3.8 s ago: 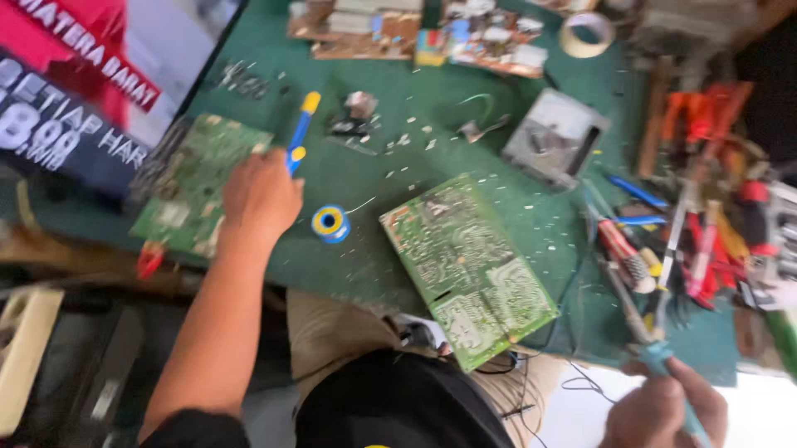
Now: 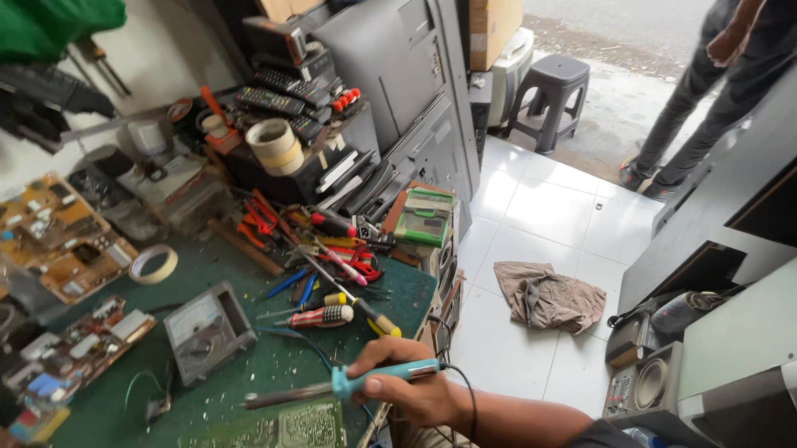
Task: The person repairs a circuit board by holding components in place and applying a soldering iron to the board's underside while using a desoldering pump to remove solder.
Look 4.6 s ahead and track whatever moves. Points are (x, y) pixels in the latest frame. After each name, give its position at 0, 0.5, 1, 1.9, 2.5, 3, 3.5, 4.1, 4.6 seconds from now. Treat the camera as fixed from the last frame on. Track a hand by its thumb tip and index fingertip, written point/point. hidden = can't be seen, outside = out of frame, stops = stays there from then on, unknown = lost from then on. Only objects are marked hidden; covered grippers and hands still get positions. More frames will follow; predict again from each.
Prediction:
light blue soldering iron: (349, 382) outside outside (348, 400) (334, 427) (324, 432) stops
right hand: (367, 388)/(354, 379) outside outside (357, 399)/(362, 389) (342, 426)/(347, 412) (330, 432)/(335, 420) (329, 435)/(333, 425) (335, 432)/(336, 422) (336, 432)/(337, 421)

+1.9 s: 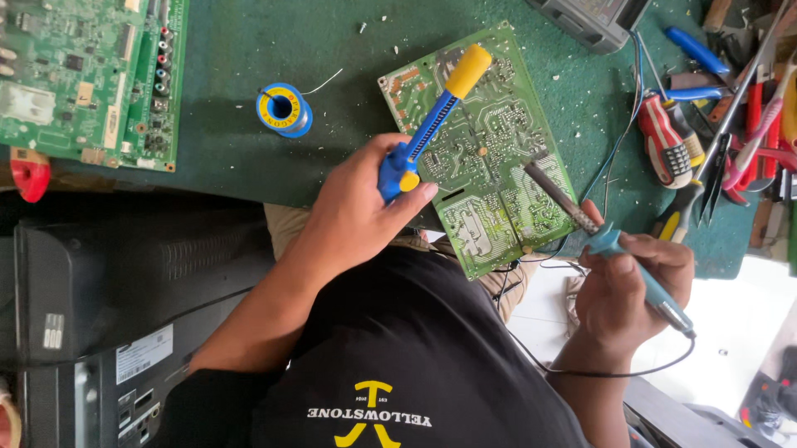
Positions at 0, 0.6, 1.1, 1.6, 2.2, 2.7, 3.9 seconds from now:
light blue soldering iron: (609, 244) (572, 239) (564, 229) (558, 227) stops
blue and yellow desoldering pump: (426, 129) (319, 93) (369, 59) (399, 62) (413, 54) (416, 60) (425, 67)
left hand: (430, 197)/(408, 156) (356, 164)/(373, 80) (358, 90)/(375, 25) (422, 107)/(416, 26) (446, 120)/(441, 24) (456, 125)/(445, 33) (462, 131)/(454, 39)
right hand: (625, 263)/(631, 260) (589, 256)/(596, 250) (577, 243)/(581, 237) (568, 241)/(575, 237) stops

